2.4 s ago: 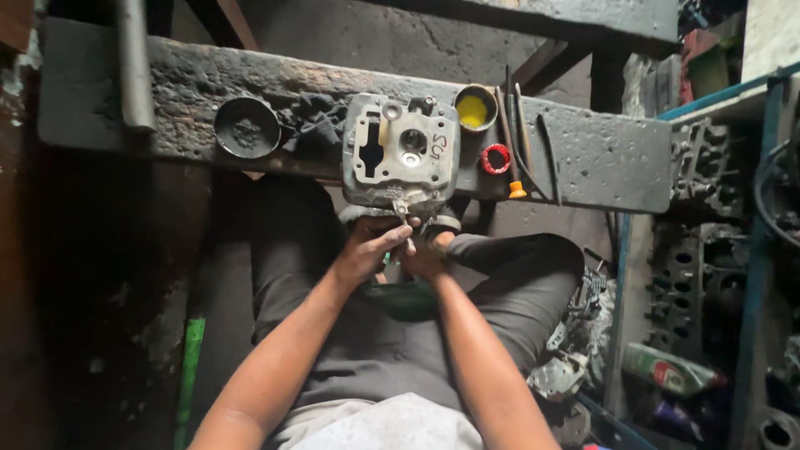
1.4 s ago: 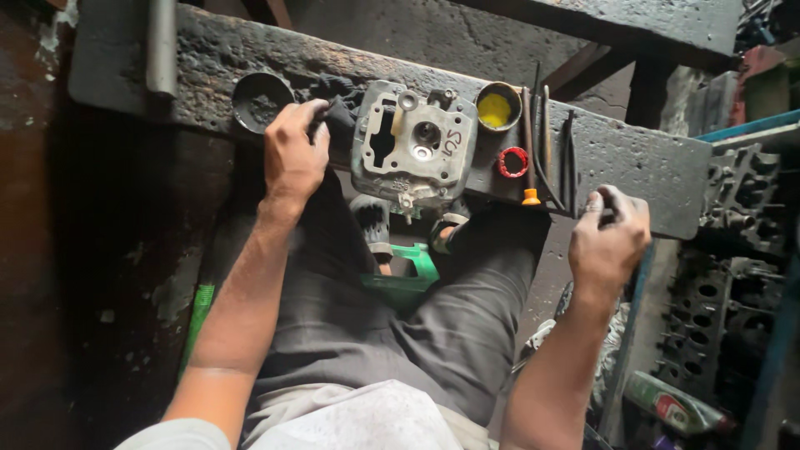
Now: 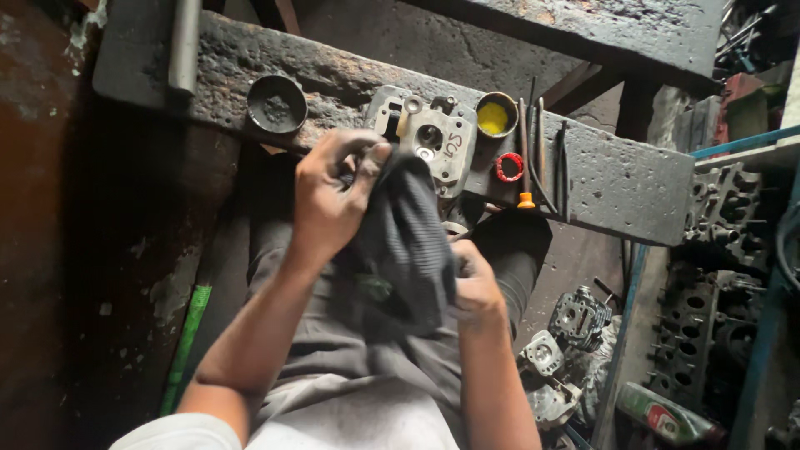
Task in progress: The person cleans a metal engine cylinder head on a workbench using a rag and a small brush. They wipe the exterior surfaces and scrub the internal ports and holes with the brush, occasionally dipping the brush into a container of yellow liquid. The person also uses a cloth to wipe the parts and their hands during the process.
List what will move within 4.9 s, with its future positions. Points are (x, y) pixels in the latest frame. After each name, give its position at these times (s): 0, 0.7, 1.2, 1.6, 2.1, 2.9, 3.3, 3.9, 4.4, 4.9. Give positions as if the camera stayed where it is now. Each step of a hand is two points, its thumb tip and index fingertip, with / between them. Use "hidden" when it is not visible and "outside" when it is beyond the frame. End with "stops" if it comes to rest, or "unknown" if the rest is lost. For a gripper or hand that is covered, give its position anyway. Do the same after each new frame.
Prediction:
metal engine cylinder head: (425, 135) (418, 151) (418, 145) (415, 149) (422, 142) stops
dark gray ribbed rag: (402, 240) (477, 207) (445, 156) (440, 157) (442, 181) (421, 247) (409, 238) (394, 286) (401, 296) (422, 290)
steel engine valve: (425, 154) (425, 154) (430, 144) (434, 135) (441, 122) hidden hidden (410, 241) (417, 245) (425, 248)
left hand: (377, 152)/(365, 142) (413, 199)/(431, 200) (414, 206)/(417, 185) (415, 205)/(421, 200) (412, 200)/(424, 197) (388, 238)/(401, 230) (403, 203)/(401, 214) (394, 233)/(415, 210) (419, 246)/(404, 228) (400, 226)/(427, 206)
right hand: (447, 277)/(442, 261) (481, 191)/(482, 168) (419, 172)/(434, 160) (423, 158)/(429, 140) (459, 191)/(452, 169) (445, 278)/(434, 255) (426, 277)/(416, 259) (421, 269)/(411, 238) (423, 273)/(411, 245) (449, 286)/(439, 240)

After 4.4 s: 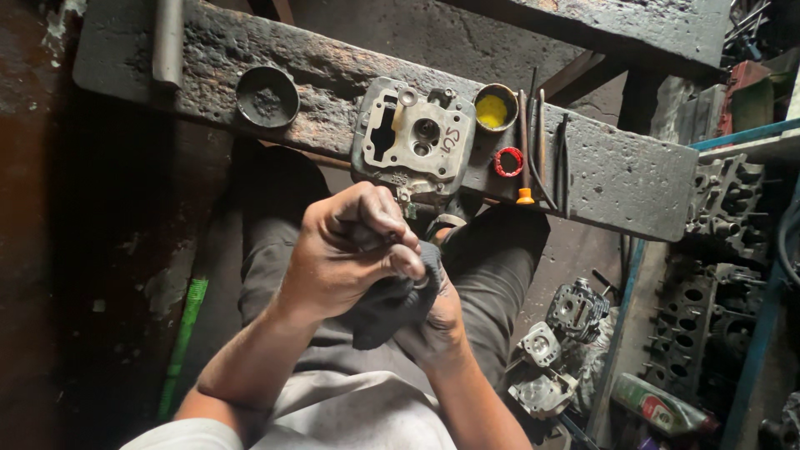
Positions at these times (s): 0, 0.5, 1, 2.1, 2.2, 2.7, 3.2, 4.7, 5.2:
dark gray ribbed rag: (395, 300) (416, 295) (407, 314) (394, 314) (395, 314) (399, 307) (387, 318) (446, 293) (456, 287)
steel engine valve: (411, 251) (419, 255) (415, 272) (405, 269) (409, 270) (408, 265) (407, 271) (388, 158) (390, 153)
left hand: (413, 256)/(397, 237) (392, 232)/(421, 212) (432, 251)/(406, 233) (417, 254)/(396, 232) (412, 248)/(405, 229) (402, 248)/(399, 235) (406, 253)/(416, 233) (384, 175)/(382, 159) (391, 179)/(404, 140)
right hand: (417, 279)/(405, 248) (444, 294)/(433, 243) (426, 269)/(427, 246) (398, 285)/(407, 249) (409, 285)/(410, 235) (407, 278)/(416, 260) (399, 288)/(392, 272) (480, 269)/(447, 246) (491, 262)/(458, 240)

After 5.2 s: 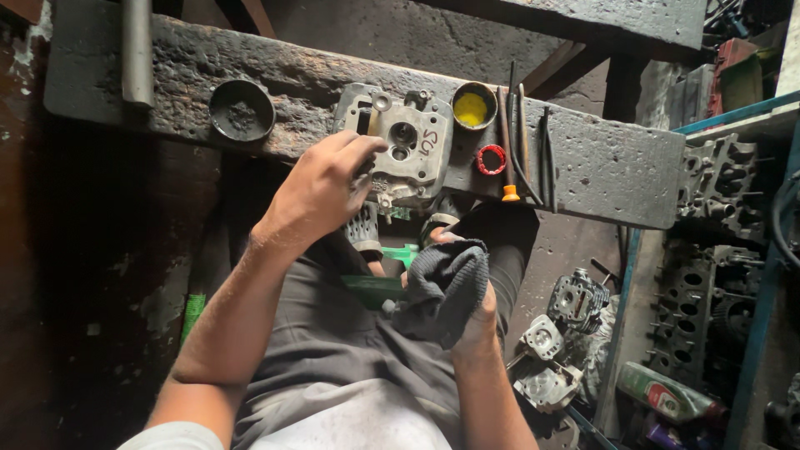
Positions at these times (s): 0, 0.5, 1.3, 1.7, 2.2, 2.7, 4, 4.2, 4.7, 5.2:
metal engine cylinder head: (395, 143) (395, 143) (395, 143) (395, 143) (395, 143) (395, 143) (402, 162) (399, 163) (402, 166) (407, 172)
dark gray ribbed rag: (442, 290) (385, 180) (383, 192) (426, 242) (436, 248) (396, 243) (408, 186) (413, 193) (417, 258) (414, 251)
steel engine valve: (371, 159) (371, 153) (352, 163) (356, 178) (360, 196) (365, 213) stops
left hand: (372, 185)/(382, 146) (359, 172)/(362, 128) (352, 173)/(350, 128) (368, 166)/(367, 129) (384, 199)/(385, 151) (380, 208)/(382, 206) (397, 234)/(399, 209) (396, 234)/(396, 209) (403, 234)/(403, 210) (404, 236)/(401, 204)
right hand: (476, 263)/(442, 243) (389, 199)/(383, 154) (393, 202)/(382, 175) (458, 244)/(454, 220) (446, 256)/(433, 231) (396, 293)/(403, 267) (390, 211)/(396, 198) (402, 238)/(403, 218) (423, 256)/(429, 234) (409, 224)/(409, 230)

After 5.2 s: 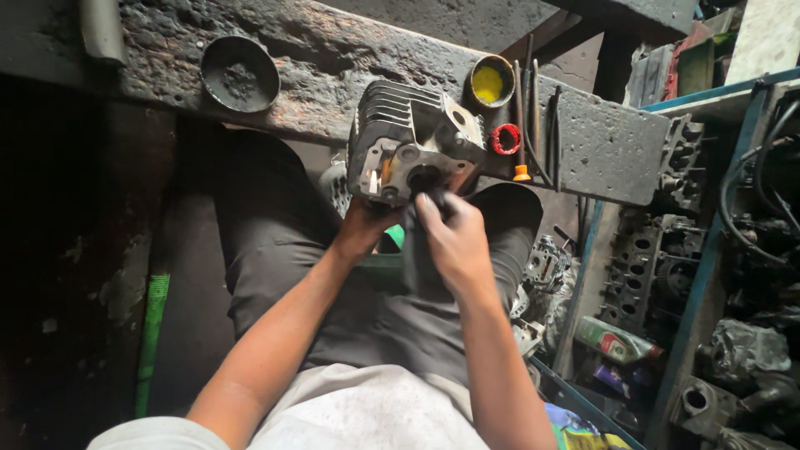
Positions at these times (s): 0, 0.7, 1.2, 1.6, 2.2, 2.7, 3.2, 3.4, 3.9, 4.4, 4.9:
dark gray ribbed rag: (425, 231) (408, 259) (417, 188) (428, 238) (400, 225) (461, 245) (423, 258) (413, 192) (404, 240) (412, 184) (414, 230)
left hand: (406, 213)/(400, 179) (395, 208)/(397, 189) (401, 214)/(389, 180) (400, 213)/(391, 184) (385, 192)/(385, 170) (403, 222)/(393, 184) (400, 216)/(392, 183) (398, 217)/(389, 186) (398, 214)/(390, 185) (405, 209)/(394, 177) (389, 200)/(391, 182)
right hand: (420, 203)/(417, 209) (409, 227)/(402, 221) (403, 226)/(410, 227) (427, 201)/(415, 198) (414, 195)/(410, 200) (390, 193)/(403, 195) (411, 228)/(407, 230) (404, 201)/(415, 215) (421, 209)/(412, 207) (405, 209)/(407, 206) (418, 212)/(411, 200)

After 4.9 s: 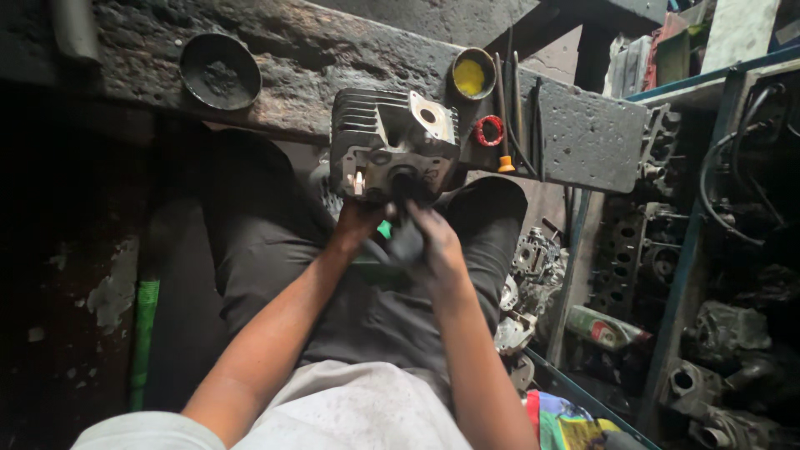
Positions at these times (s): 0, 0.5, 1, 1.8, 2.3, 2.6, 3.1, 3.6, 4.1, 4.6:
metal engine cylinder head: (395, 145) (400, 146) (396, 148) (398, 147) (395, 146) (400, 146) (392, 146) (388, 139) (417, 157) (425, 131)
dark gray ribbed rag: (406, 228) (418, 178) (410, 223) (448, 244) (410, 183) (399, 199) (425, 114) (429, 100) (445, 224) (397, 215)
left hand: (382, 200)/(383, 182) (393, 217)/(385, 182) (392, 202)/(393, 183) (403, 207)/(397, 181) (392, 206)/(380, 171) (393, 214)/(387, 178) (409, 206)/(405, 181) (401, 202)/(398, 181) (406, 146)/(404, 77) (429, 78)/(435, 19)
right hand: (410, 210)/(403, 198) (402, 207)/(404, 205) (416, 212)/(405, 201) (426, 251)/(431, 245) (404, 214)/(408, 212) (404, 188)/(401, 191) (423, 143)/(440, 97) (430, 128)/(445, 91) (445, 205)/(437, 194) (424, 202)/(414, 189)

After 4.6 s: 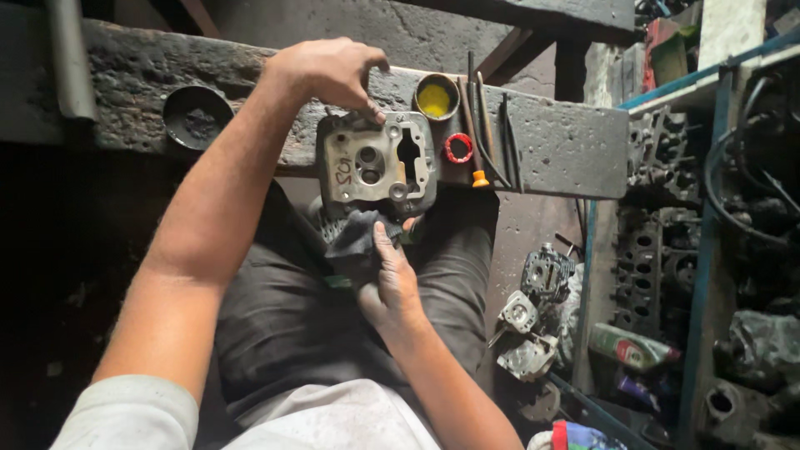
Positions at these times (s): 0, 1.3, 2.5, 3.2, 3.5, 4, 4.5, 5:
metal engine cylinder head: (378, 164) (362, 338) (383, 362) (393, 367) (395, 367) (387, 377) (372, 373) (362, 317)
dark gray ribbed rag: (356, 244) (445, 264) (432, 274) (430, 268) (444, 264) (489, 285) (500, 302) (467, 274)
left hand: (376, 117)/(379, 66) (310, 376)/(304, 289) (279, 425)/(284, 324) (312, 448)/(298, 359) outside/(314, 389) outside/(291, 384) outside/(266, 342) (309, 367)/(301, 284)
right hand: (381, 229)/(373, 218) (481, 287)/(436, 264) (475, 310)/(431, 296) (466, 302)/(426, 289) (474, 300)/(437, 283) (517, 316)/(493, 288) (531, 342)/(532, 315) (475, 289)/(463, 261)

